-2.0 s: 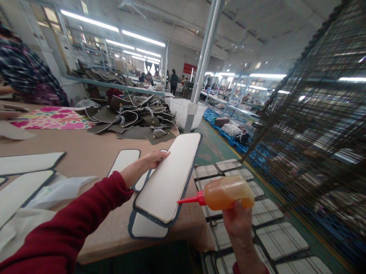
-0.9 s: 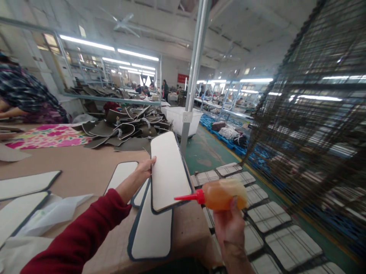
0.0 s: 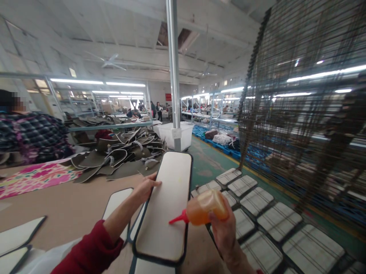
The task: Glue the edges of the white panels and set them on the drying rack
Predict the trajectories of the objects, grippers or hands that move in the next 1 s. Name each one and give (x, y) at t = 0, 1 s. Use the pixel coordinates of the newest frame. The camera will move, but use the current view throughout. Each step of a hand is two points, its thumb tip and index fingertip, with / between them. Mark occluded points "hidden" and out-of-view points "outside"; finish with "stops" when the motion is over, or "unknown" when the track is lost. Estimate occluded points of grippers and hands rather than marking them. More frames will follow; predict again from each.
glue bottle with red nozzle: (206, 182) (197, 208)
white panel with dark trim: (166, 204) (158, 210)
left hand: (164, 185)/(167, 174) (157, 190)/(160, 182)

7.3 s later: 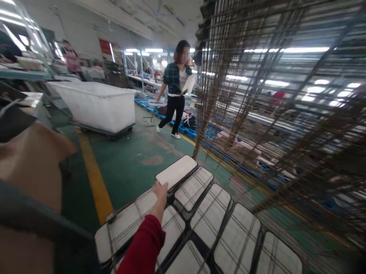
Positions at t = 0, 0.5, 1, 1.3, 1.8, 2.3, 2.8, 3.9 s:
left hand: (168, 183)/(165, 179) outside unknown

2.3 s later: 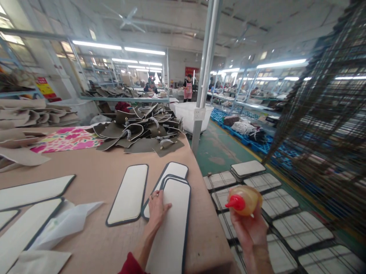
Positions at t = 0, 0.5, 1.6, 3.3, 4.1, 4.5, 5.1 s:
glue bottle with red nozzle: (244, 200) (253, 203) (286, 211) (296, 195) (291, 196) (295, 201) (287, 202)
white panel with dark trim: (170, 225) (172, 227) (168, 247) outside outside outside outside
left hand: (167, 203)/(163, 193) (174, 201)/(168, 193) (193, 209)/(196, 207) (199, 226)/(202, 224) (196, 227)/(200, 226) (194, 226)/(201, 218) (190, 229)/(198, 217)
right hand: (257, 197)/(243, 192) (269, 201)/(254, 194) (310, 212)/(286, 199) (333, 205)/(294, 170) (322, 205)/(290, 174) (330, 211)/(295, 178) (320, 211)/(284, 179)

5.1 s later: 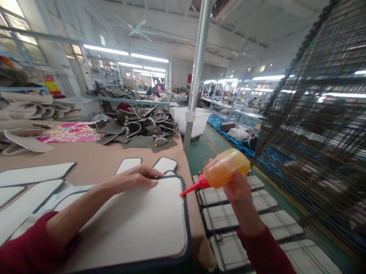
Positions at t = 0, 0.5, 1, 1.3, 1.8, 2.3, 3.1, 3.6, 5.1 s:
glue bottle with red nozzle: (225, 169) (225, 175) (224, 179) (224, 179) (229, 178) (232, 175) (222, 171) (217, 172) (213, 181)
white panel with dark trim: (129, 226) (123, 227) (124, 227) (125, 225) (129, 220) (144, 211) (149, 213) (149, 214) (148, 209)
left hand: (161, 184)/(169, 182) (156, 185)/(165, 183) (154, 185)/(163, 183) (152, 183)/(161, 179) (147, 176)/(153, 169) (152, 176)/(154, 167) (151, 175)/(151, 170) (150, 172)/(150, 170) (146, 165)/(144, 166)
right hand: (236, 169)/(228, 156) (237, 174)/(226, 158) (235, 177)/(224, 160) (235, 177)/(224, 161) (241, 180)/(235, 166) (242, 177)/(241, 165) (230, 172)/(230, 161) (226, 172)/(224, 161) (222, 182)/(218, 165)

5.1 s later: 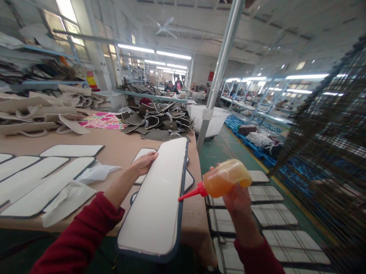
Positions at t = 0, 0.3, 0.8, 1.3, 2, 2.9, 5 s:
glue bottle with red nozzle: (225, 179) (225, 176) (218, 178) (214, 171) (212, 173) (236, 193) (193, 185)
white panel with dark trim: (160, 194) (160, 193) (154, 192) (155, 188) (145, 185) (157, 192) hidden
left hand: (161, 155)/(159, 155) (162, 154)/(159, 155) (160, 155)/(158, 154) (144, 151)/(141, 151) (139, 149)/(138, 148) (154, 154)/(153, 152) unknown
right hand: (235, 181)/(232, 164) (237, 178)/(231, 163) (231, 180)/(225, 165) (214, 172)/(209, 159) (222, 174)/(214, 161) (252, 197)/(238, 176) (196, 186)/(208, 175)

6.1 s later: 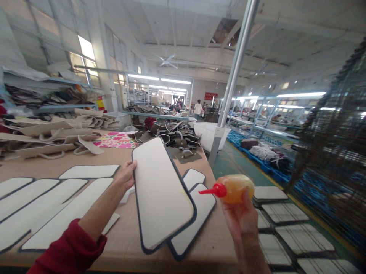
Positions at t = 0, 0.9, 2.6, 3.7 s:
glue bottle with red nozzle: (234, 189) (217, 179) (189, 208) (197, 209)
white panel with dark trim: (162, 192) (152, 209) hidden (164, 191)
right hand: (246, 184)/(236, 178) (226, 178)/(220, 168) (203, 203)/(193, 200) (209, 203)/(198, 198)

